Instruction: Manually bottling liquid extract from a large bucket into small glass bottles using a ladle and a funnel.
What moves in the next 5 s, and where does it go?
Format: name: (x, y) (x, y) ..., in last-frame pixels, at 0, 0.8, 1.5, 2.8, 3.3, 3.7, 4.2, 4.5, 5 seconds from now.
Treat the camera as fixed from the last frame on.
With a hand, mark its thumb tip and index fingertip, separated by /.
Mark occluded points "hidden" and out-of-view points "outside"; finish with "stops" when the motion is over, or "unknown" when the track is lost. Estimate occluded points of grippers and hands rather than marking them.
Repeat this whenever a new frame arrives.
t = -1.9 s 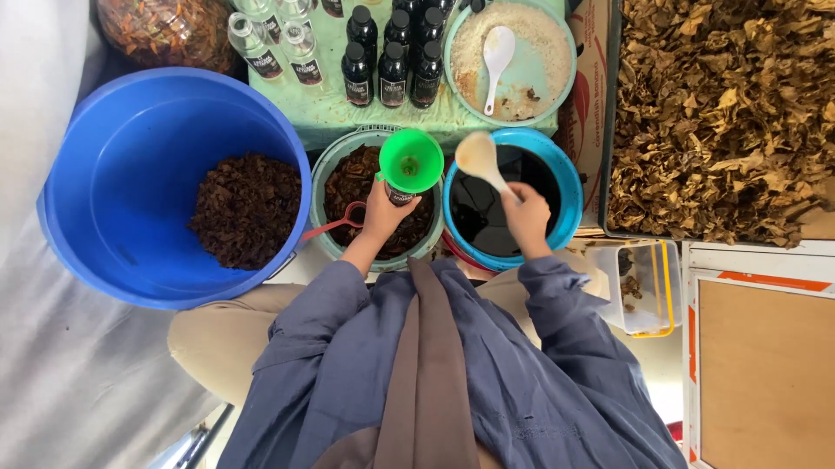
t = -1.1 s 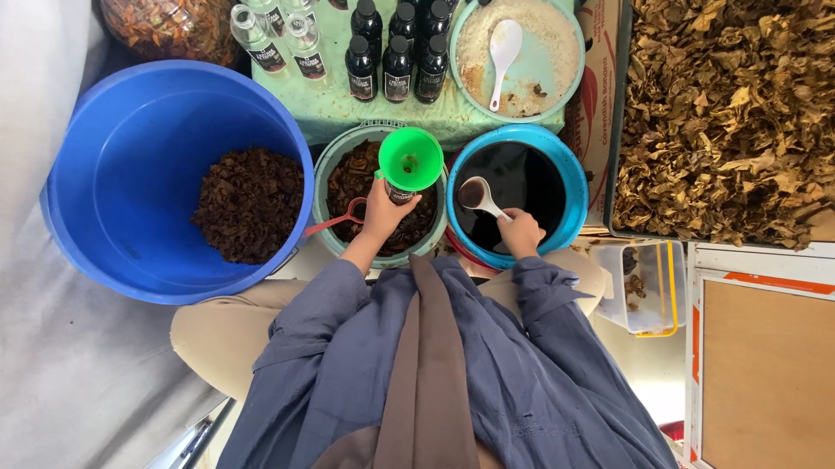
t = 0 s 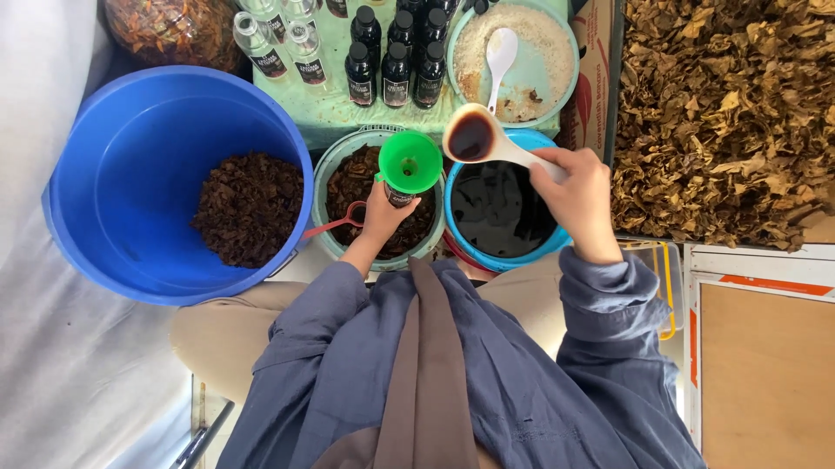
white plastic ladle: (491, 143) (427, 151) (424, 151) (493, 178) (483, 201) (498, 191) (505, 162) (469, 138) (428, 147)
right hand: (541, 165)/(535, 152) (470, 168)/(466, 159) (470, 169)/(467, 165) (511, 204)/(510, 195) (503, 222)/(501, 216) (521, 217)/(520, 208) (534, 192)/(538, 178) (518, 162)/(513, 149) (468, 166)/(466, 155)

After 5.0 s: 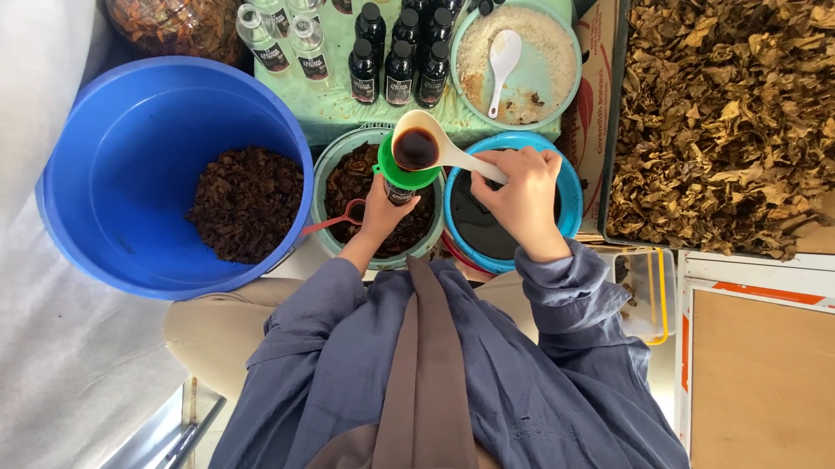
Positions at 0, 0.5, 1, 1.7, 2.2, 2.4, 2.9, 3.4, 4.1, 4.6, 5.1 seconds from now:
white plastic ladle: (437, 149) (432, 145) (433, 147) (436, 151) (499, 144) (494, 182) (481, 200) (492, 205) (501, 163) (443, 150) (445, 145)
right hand: (477, 168)/(475, 158) (473, 166)/(471, 154) (478, 172)/(476, 163) (483, 181)/(478, 175) (503, 192)/(504, 181) (507, 210)/(504, 203) (496, 224)/(494, 218) (510, 231)/(508, 224) (550, 197)/(537, 181) (482, 181)/(483, 165) (476, 178)/(479, 162)

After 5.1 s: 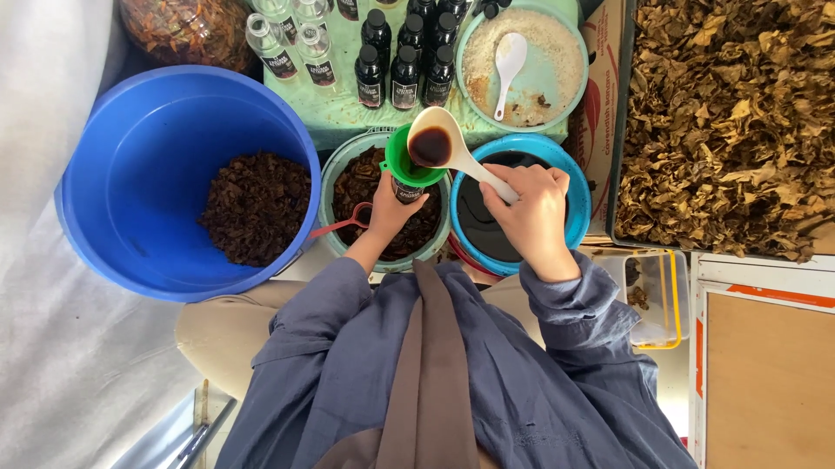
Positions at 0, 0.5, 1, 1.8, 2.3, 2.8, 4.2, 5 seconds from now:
white plastic ladle: (451, 150) (446, 146) (434, 157) (492, 205) (496, 202) (516, 184) (461, 143) (435, 151)
green plastic funnel: (414, 158) (412, 159) (414, 158) (413, 157) (412, 158) (413, 158) (398, 145) (406, 160)
right hand: (483, 182)/(486, 167) (482, 182)/(482, 167) (479, 193)/(472, 188) (509, 229)/(508, 224) (515, 231)/(516, 224) (538, 220)/(540, 210) (508, 174)/(505, 157) (479, 182)/(470, 169)

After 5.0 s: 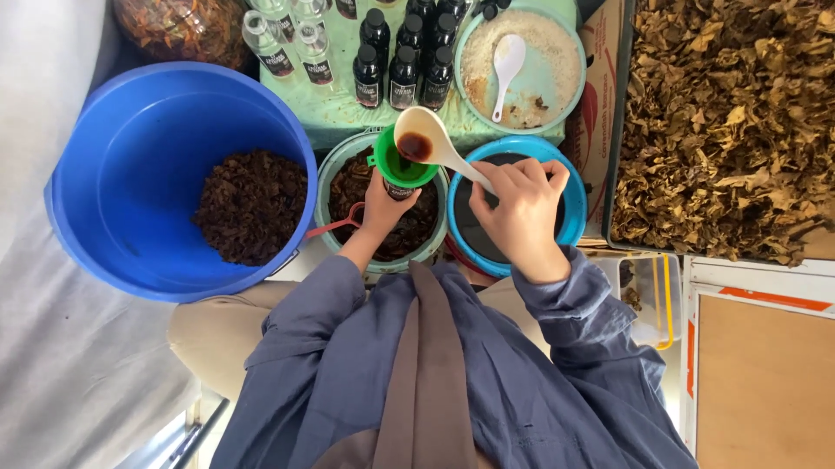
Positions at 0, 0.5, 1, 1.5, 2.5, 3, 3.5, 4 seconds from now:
white plastic ladle: (437, 147) (444, 155) (499, 193) (495, 203) (454, 151) (435, 154) (435, 150) (427, 147)
right hand: (481, 179)/(472, 166) (485, 194)/(480, 182) (511, 227)/(510, 216) (509, 232)/(508, 223) (506, 194)/(494, 173) (479, 192)/(470, 172) (483, 194)/(470, 175) (481, 198)/(460, 183)

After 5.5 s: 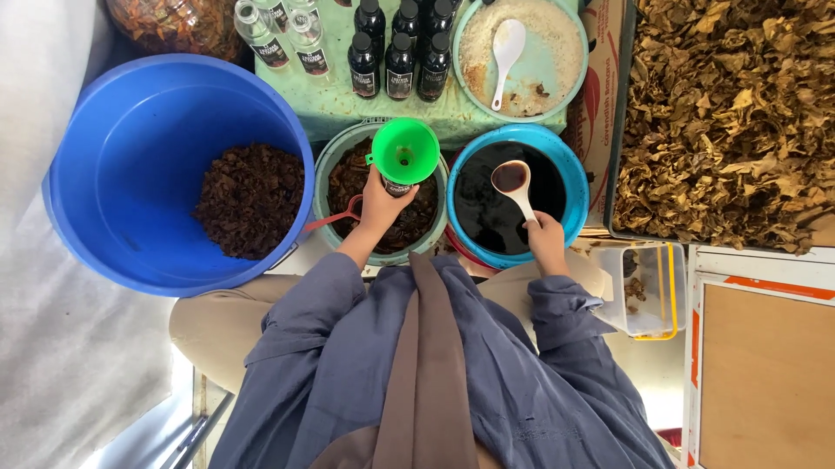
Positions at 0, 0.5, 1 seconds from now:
white plastic ladle: (515, 186) (515, 184) (528, 175)
right hand: (529, 226)/(526, 217) (530, 225)/(527, 215) (552, 227)/(547, 208)

